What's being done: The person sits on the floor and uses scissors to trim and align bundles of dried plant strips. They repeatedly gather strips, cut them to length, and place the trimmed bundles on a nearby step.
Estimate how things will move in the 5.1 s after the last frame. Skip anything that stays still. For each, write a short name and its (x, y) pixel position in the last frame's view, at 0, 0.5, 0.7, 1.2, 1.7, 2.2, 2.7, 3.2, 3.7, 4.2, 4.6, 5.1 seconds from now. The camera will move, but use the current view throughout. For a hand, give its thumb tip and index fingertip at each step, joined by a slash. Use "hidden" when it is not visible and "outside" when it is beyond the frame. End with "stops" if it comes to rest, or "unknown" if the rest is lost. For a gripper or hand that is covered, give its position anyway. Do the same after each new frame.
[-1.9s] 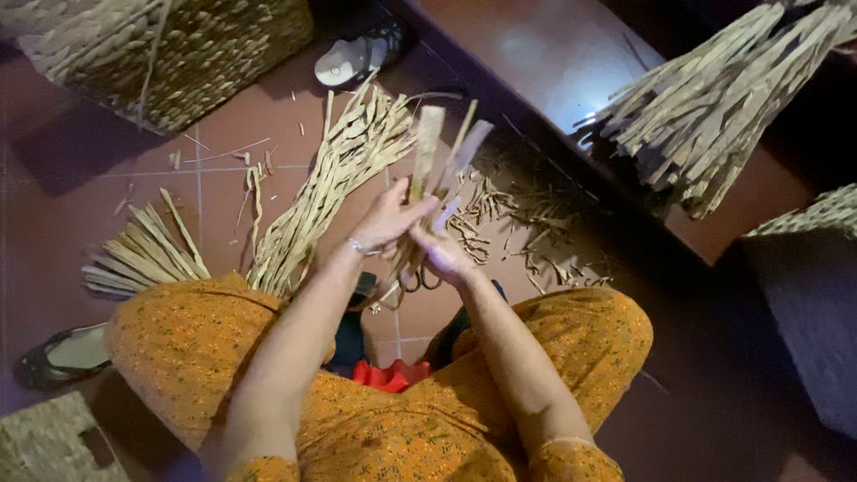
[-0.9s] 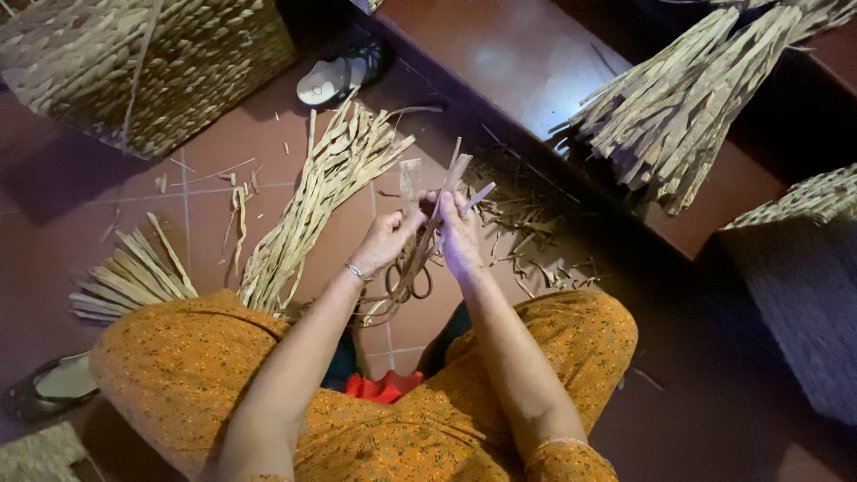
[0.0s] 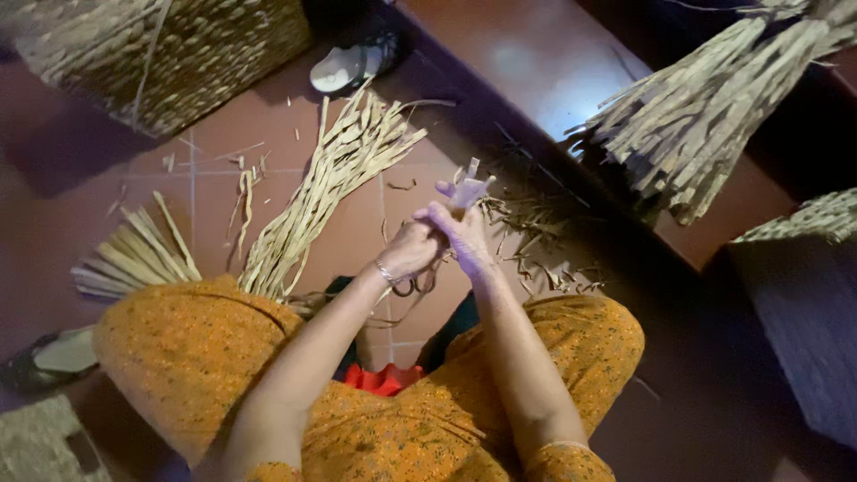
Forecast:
bunch of dried plant strips: (449, 221) (488, 218) (538, 213) (557, 244) (465, 242) (465, 239) (464, 239) (540, 239) (490, 242) (477, 242) (454, 234) (465, 224)
left hand: (448, 230)/(447, 230) (389, 280)/(377, 283) (328, 289)/(326, 283) (272, 220)/(264, 218) (314, 187)/(315, 180) (374, 254)/(380, 249) (381, 286)/(384, 291) (311, 250)/(311, 245) (334, 216)/(320, 204) (347, 190)/(343, 184) (373, 212)/(372, 208) (396, 254)/(402, 250)
right hand: (436, 200)/(436, 188) (559, 163)/(533, 180) (620, 152)/(605, 176) (644, 153)/(617, 177) (462, 172)/(450, 181) (496, 163)/(478, 157) (494, 172)/(476, 171) (557, 165)/(534, 174) (492, 181)/(477, 190) (465, 190)/(461, 196) (465, 176)/(461, 171) (490, 176)/(482, 184)

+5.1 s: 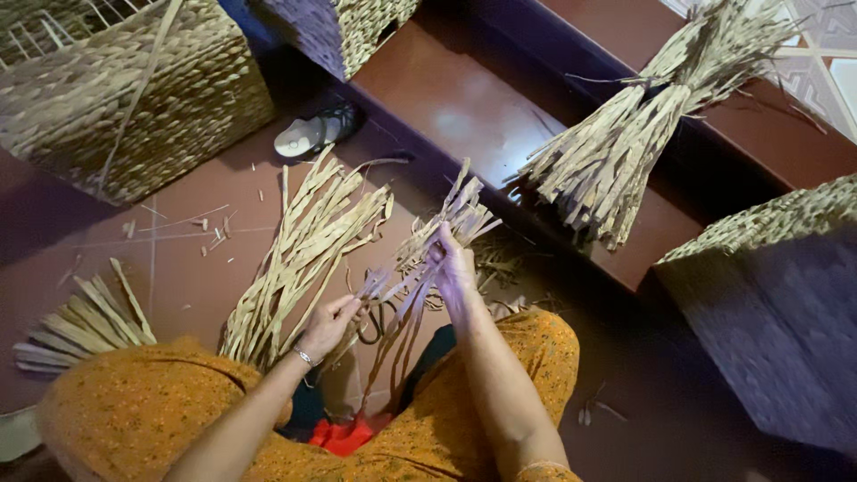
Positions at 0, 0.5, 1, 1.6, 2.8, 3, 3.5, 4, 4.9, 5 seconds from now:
bunch of dried plant strips: (426, 265) (432, 269) (417, 276) (411, 297) (436, 292) (431, 296) (434, 270) (447, 266) (421, 268) (421, 268)
left hand: (363, 299)/(368, 295) (361, 327)/(369, 312) (436, 191)/(436, 161) (476, 224)/(473, 216) (349, 280)/(341, 279) (358, 264)/(352, 249) (361, 271)/(369, 270) (367, 270)/(370, 271) (392, 286)/(398, 285) (392, 286)/(398, 281)
right hand: (444, 220)/(438, 228) (454, 227)/(444, 232) (421, 250)/(410, 246) (396, 268)/(404, 249) (440, 242)/(447, 255) (439, 240)/(430, 244) (465, 221)/(459, 207) (472, 221)/(469, 218) (425, 236)/(430, 228) (423, 235)/(429, 228)

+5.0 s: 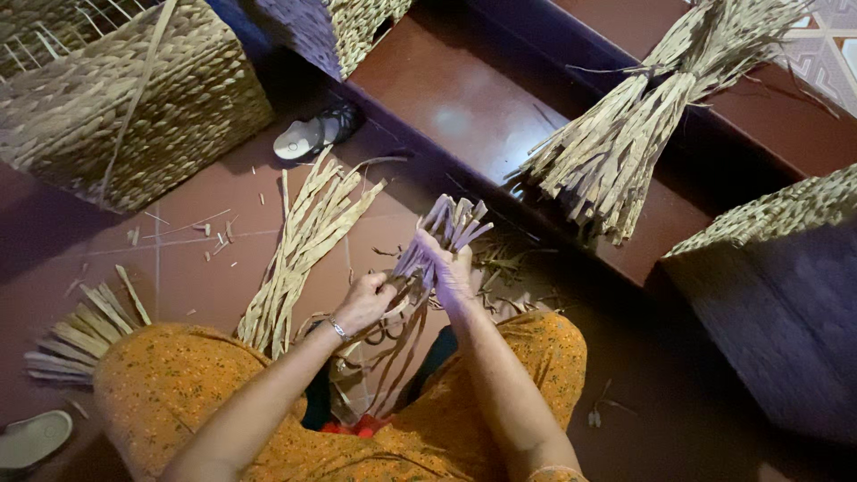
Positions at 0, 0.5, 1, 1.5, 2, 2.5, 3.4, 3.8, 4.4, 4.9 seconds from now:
bunch of dried plant strips: (422, 268) (451, 271) (547, 283) (558, 294) (492, 290) (471, 299) (405, 283) (412, 272) (562, 310) (571, 346)
left hand: (394, 286)/(400, 281) (370, 321)/(382, 315) (261, 346)/(247, 347) (270, 349)/(259, 342) (318, 244)/(313, 228) (339, 234)/(332, 228) (379, 284)/(376, 277) (305, 337)/(285, 290) (234, 318)/(213, 310) (279, 271)/(282, 247)
right hand: (422, 235)/(428, 227) (486, 210)/(478, 226) (644, 207)/(630, 216) (656, 224)/(643, 245) (510, 223)/(509, 213) (479, 228)/(488, 239) (385, 229)/(387, 225) (429, 207)/(421, 214) (712, 227)/(692, 238) (704, 263)/(672, 259)

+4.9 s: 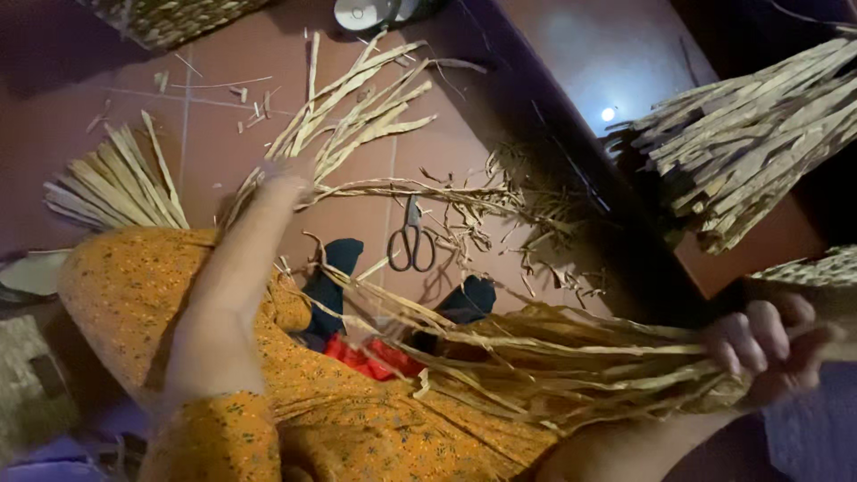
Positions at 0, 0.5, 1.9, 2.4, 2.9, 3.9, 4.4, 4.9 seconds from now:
bunch of dried plant strips: (616, 361) (585, 320) (623, 265) (515, 239) (493, 176) (498, 193) (460, 237) (458, 260)
left hand: (313, 168)/(320, 140) (399, 207)/(399, 202) (298, 249)/(285, 224) (447, 173)/(456, 129) (477, 142)/(472, 138) (492, 151)/(499, 141) (526, 190)/(550, 107) (517, 190)/(534, 126)
right hand: (835, 337)/(797, 320) (652, 261)/(650, 260) (794, 233)/(769, 213) (521, 191)/(546, 161) (486, 157)/(493, 140) (471, 175)/(484, 143) (432, 182)/(445, 161) (417, 194)/(454, 139)

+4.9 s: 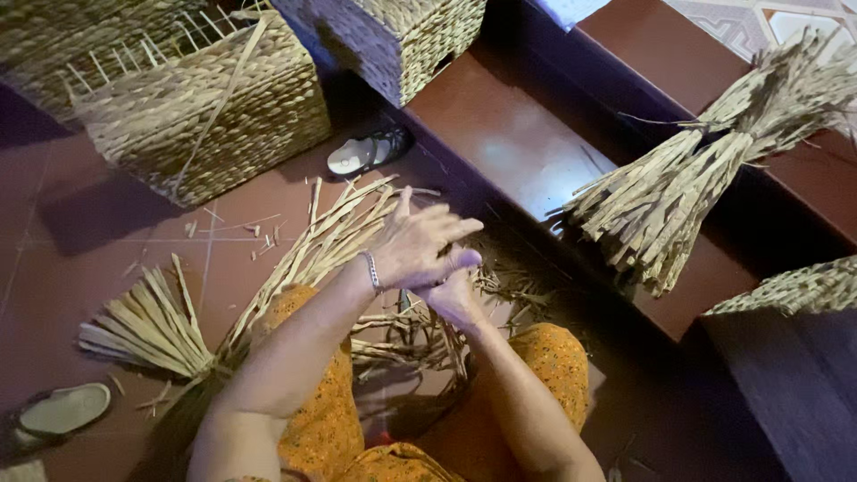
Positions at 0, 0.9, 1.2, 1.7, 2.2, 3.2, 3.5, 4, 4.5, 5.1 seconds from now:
bunch of dried plant strips: (442, 328) (479, 291) (442, 262) (373, 235) (296, 225) (422, 288) (408, 261) (352, 178) (307, 180) (340, 160)
black metal scissors: (404, 311) (404, 311) (404, 311) (404, 311) (404, 311) (404, 311) (404, 311) (404, 311) (409, 308) (374, 284)
left hand: (473, 260)/(478, 216) (484, 312)/(482, 298) (469, 250)/(471, 251) (358, 151)/(353, 164) (133, 138)/(158, 156) (397, 312)/(431, 260) (403, 278)/(406, 262) (353, 194)/(350, 201) (323, 193)/(321, 205) (349, 174)/(345, 186)
right hand: (401, 278)/(424, 235) (515, 232)/(503, 258) (471, 250)/(497, 207) (396, 304)/(391, 264) (433, 276)/(438, 263) (439, 286)/(430, 273) (449, 282)/(453, 234) (404, 307)/(409, 297) (392, 324)/(411, 307) (381, 271)/(386, 262)

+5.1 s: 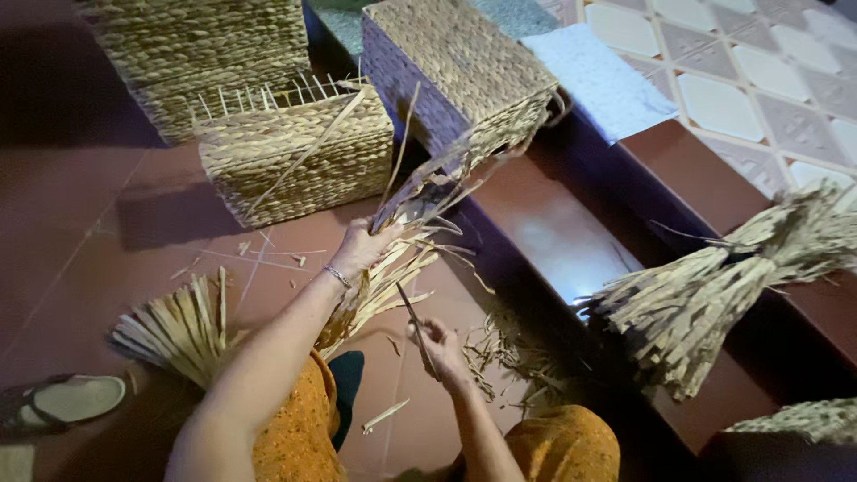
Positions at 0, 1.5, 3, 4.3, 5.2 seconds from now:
bunch of dried plant strips: (395, 214) (446, 289) (443, 290) (449, 280) (441, 295)
black metal scissors: (418, 332) (545, 320) (555, 330) (531, 330) (513, 328)
left hand: (400, 228)/(393, 238) (444, 298)/(447, 283) (438, 292)/(445, 280) (451, 295)/(449, 270) (446, 297)/(438, 317)
right hand: (409, 324)/(413, 316) (513, 311)/(534, 296) (529, 310)/(533, 291) (513, 313)/(498, 328) (491, 317)/(484, 305)

